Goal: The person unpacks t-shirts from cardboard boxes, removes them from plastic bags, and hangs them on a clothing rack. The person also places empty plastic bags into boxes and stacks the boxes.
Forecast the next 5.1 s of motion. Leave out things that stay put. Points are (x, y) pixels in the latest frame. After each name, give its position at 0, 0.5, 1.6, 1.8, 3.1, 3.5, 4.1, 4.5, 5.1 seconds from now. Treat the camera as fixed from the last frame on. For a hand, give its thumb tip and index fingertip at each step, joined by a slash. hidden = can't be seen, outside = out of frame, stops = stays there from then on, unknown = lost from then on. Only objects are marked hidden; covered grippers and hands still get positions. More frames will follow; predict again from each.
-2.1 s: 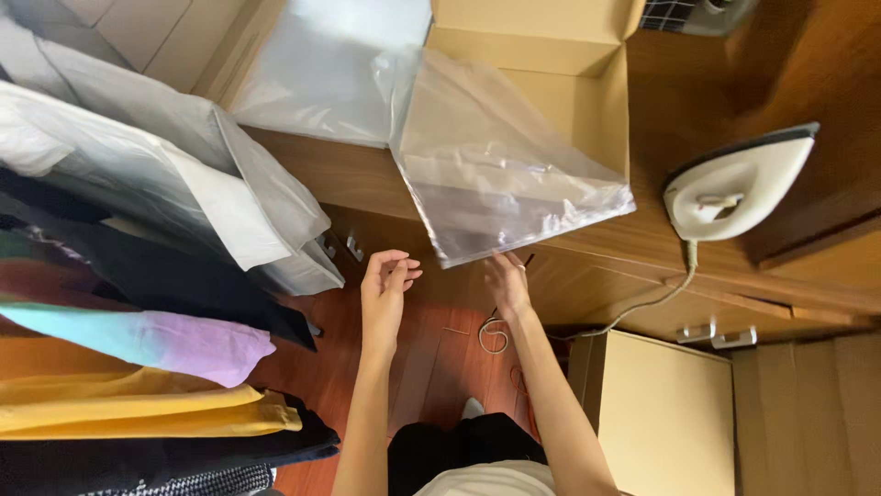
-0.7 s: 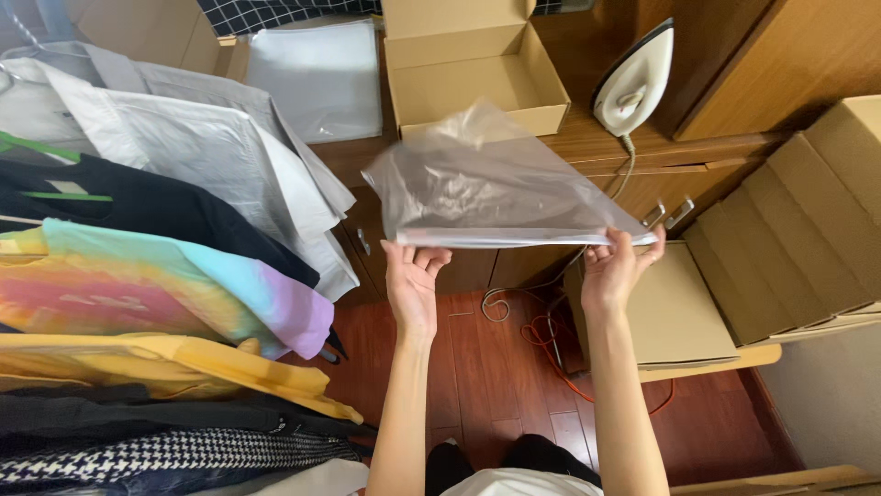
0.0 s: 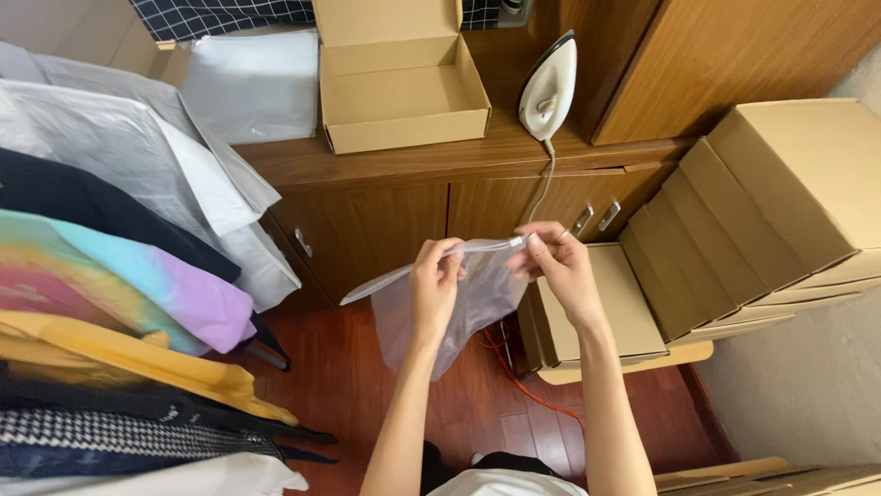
clear plastic zip bag: (443, 303) (545, 363) (452, 301) (413, 257) (355, 120) (361, 115) (369, 118) (372, 118) (346, 117)
brown cardboard mailer box: (399, 83) (399, 83) (399, 83) (399, 83) (414, 87) (429, 87) (466, 84) (463, 92) (463, 92)
left hand: (460, 255)/(465, 243) (528, 293)/(530, 296) (341, 285)/(337, 279) (319, 235)/(316, 235) (289, 63)/(289, 64) (274, 55)/(273, 57) (279, 59)/(280, 63) (288, 54)/(287, 58) (243, 58)/(244, 65)
right hand: (531, 237)/(519, 229) (530, 288)/(528, 295) (556, 225)/(548, 232) (492, 208)/(500, 193) (454, 128)/(467, 130) (464, 125)/(477, 127) (469, 125)/(480, 129) (438, 101)/(447, 85) (395, 61)/(396, 66)

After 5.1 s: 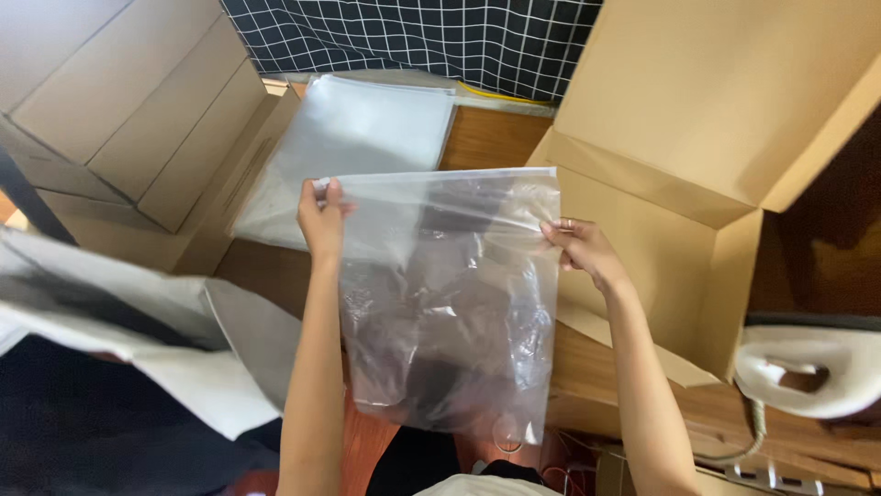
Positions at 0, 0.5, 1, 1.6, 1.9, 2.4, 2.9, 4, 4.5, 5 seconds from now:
clear plastic zip bag: (447, 296) (381, 187) (375, 241) (365, 209) (351, 188) (353, 176) (349, 172) (343, 166) stops
brown cardboard mailer box: (654, 241) (654, 241) (654, 241) (654, 241) (654, 241) (654, 241) (654, 241) (654, 241) (602, 235) (592, 233)
left hand: (335, 183)/(334, 189) (316, 88)/(298, 58) (312, 187)/(302, 185) (289, 188)/(283, 191) (257, 164)/(255, 168) (250, 184)/(256, 194) (240, 180)/(243, 197) (390, 145)/(388, 150) (556, 113)/(539, 127) (518, 135)/(520, 139)
right hand: (546, 230)/(546, 231) (457, 119)/(485, 118) (445, 196)/(451, 200) (432, 194)/(439, 197) (402, 180)/(412, 186) (392, 186)/(421, 181) (389, 198)/(416, 186) (503, 175)/(501, 169) (724, 208)/(761, 205) (740, 190)/(745, 190)

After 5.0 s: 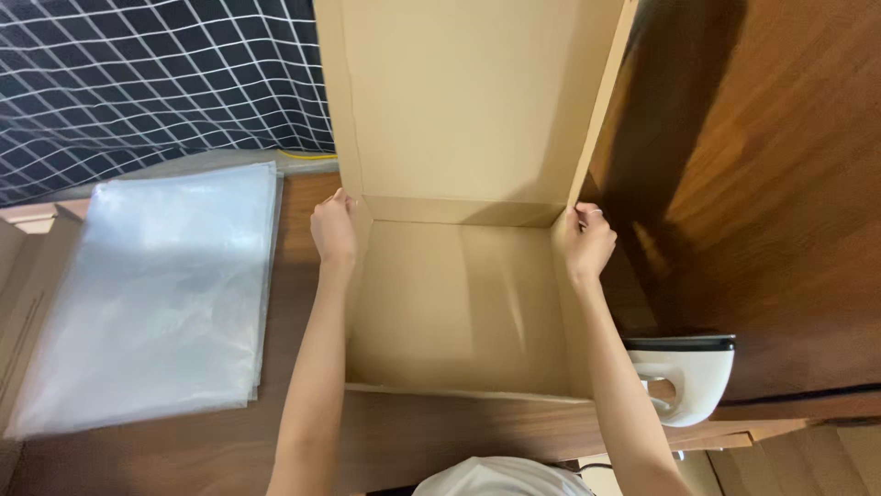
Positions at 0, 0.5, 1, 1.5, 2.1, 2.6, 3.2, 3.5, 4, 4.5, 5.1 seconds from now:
brown cardboard mailer box: (464, 276) (444, 267) (426, 283) (404, 238) (402, 243) (402, 251) (411, 261) (412, 300) (457, 389) outside outside
left hand: (346, 211)/(349, 216) (287, 271)/(293, 265) (310, 310)/(303, 305) (300, 271)/(293, 283) (294, 283)/(281, 316) (295, 301)/(288, 329) (296, 343)/(304, 354) (290, 391)/(306, 382) outside outside outside
right hand: (571, 211)/(576, 209) (564, 262)/(560, 237) (540, 287)/(548, 251) (497, 240)/(513, 228) (509, 267)/(530, 280) (510, 277)/(525, 294) (532, 306)/(546, 311) (543, 349)/(551, 353) outside outside outside

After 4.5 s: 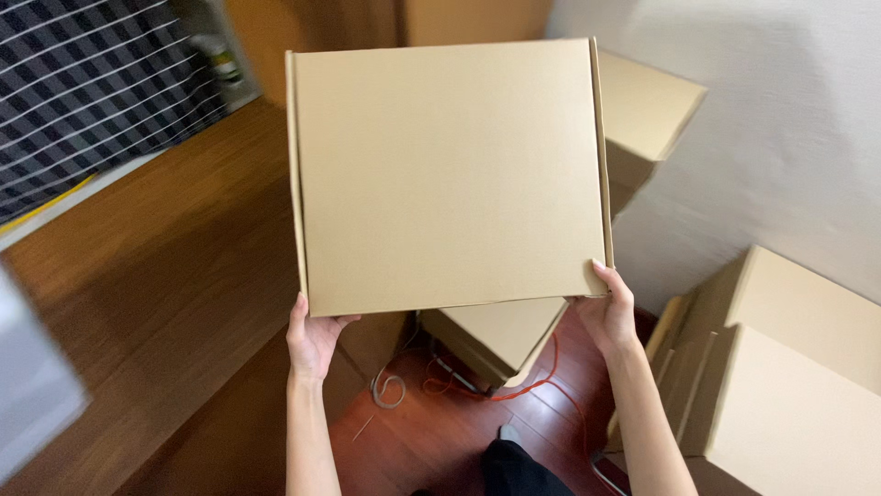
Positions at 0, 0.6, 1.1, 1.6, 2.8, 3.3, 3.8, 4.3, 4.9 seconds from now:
brown cardboard mailer box: (450, 179) (686, 69) (686, 58) (661, 46) hidden hidden hidden (631, 106) (631, 106)
brown cardboard mailer box: (496, 333) (496, 333) (496, 333) (496, 333) (501, 306) (498, 305) (512, 301) (527, 312) (382, 358)
left hand: (303, 296)/(324, 275) (483, 173)/(489, 163) (486, 156)/(491, 153) (488, 154)/(493, 152) (461, 305)/(465, 303) (464, 304)/(469, 303) (469, 292)/(474, 291) (451, 298)/(417, 294) outside/(271, 482)
right hand: (596, 268)/(588, 251) (754, 170)/(731, 184) (719, 123)/(715, 138) (669, 129)/(700, 118) (535, 326)/(540, 335) (534, 319)/(530, 325) (546, 318)/(554, 326) (639, 316)/(624, 329) (540, 302)/(507, 318)

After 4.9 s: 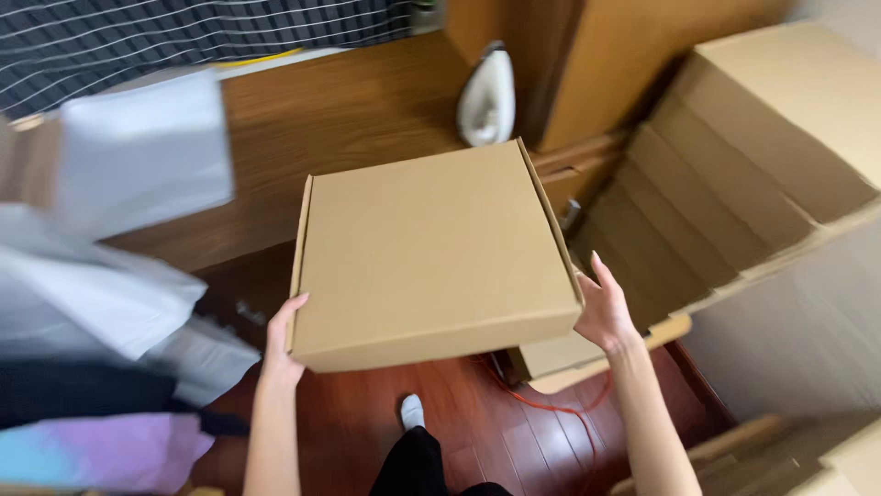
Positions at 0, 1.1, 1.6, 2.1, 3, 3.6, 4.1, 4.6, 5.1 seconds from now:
brown cardboard mailer box: (434, 255) (317, 150) (302, 130) (300, 123) (311, 129) stops
clear plastic zip bag: hidden hidden (350, 202) (350, 202) (341, 195) (333, 174) (333, 159) (331, 158) (319, 161)
folded black t-shirt: hidden hidden (323, 203) (323, 203) (325, 193) (322, 171) (313, 151) (310, 144) (314, 162)
left hand: (311, 297)/(316, 292) (226, 194)/(232, 224) (149, 158)/(200, 177) (113, 31)/(142, 38) (296, 212)/(269, 201) (288, 193)/(273, 174) (256, 139)/(231, 132) (217, 140)/(221, 129) (173, 193)/(199, 184)
right hand: (591, 256)/(555, 268) (411, 170)/(434, 189) (404, 88)/(416, 118) outside (384, 195)/(397, 179) (353, 175)/(368, 170) (360, 125)/(363, 126) (395, 100)/(386, 89) (411, 114)/(395, 121)

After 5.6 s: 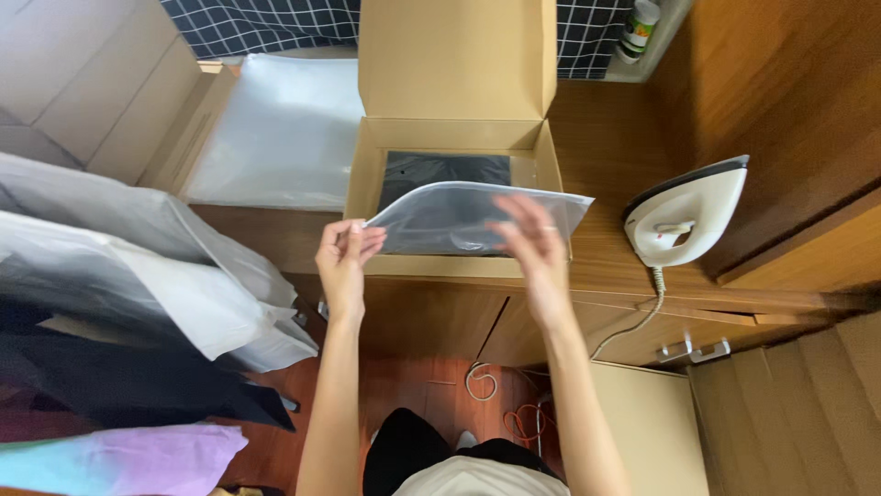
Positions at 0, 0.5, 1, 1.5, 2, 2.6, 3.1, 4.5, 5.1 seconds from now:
clear plastic zip bag: (461, 209) (451, 202) (453, 201) (444, 209) (444, 207) (451, 210) (459, 208) (486, 227) (445, 167)
folded black t-shirt: (445, 200) (445, 200) (445, 200) (445, 200) (445, 200) (445, 200) (447, 195) (450, 190) (716, 252)
left hand: (353, 226)/(361, 222) (338, 221)/(343, 224) (356, 215)/(361, 228) (333, 189)/(339, 201) (332, 186)/(340, 195) (423, 224)/(419, 211) (408, 189)/(407, 187) (371, 138)/(362, 140) (343, 167)/(332, 170)
right hand: (505, 231)/(518, 197) (345, 241)/(351, 223) (371, 229)/(373, 227) (562, 233)/(569, 232) (469, 232)/(466, 226) (469, 215)/(466, 213) (444, 236)/(439, 235) (462, 181)/(486, 151) (631, 229)/(619, 203)

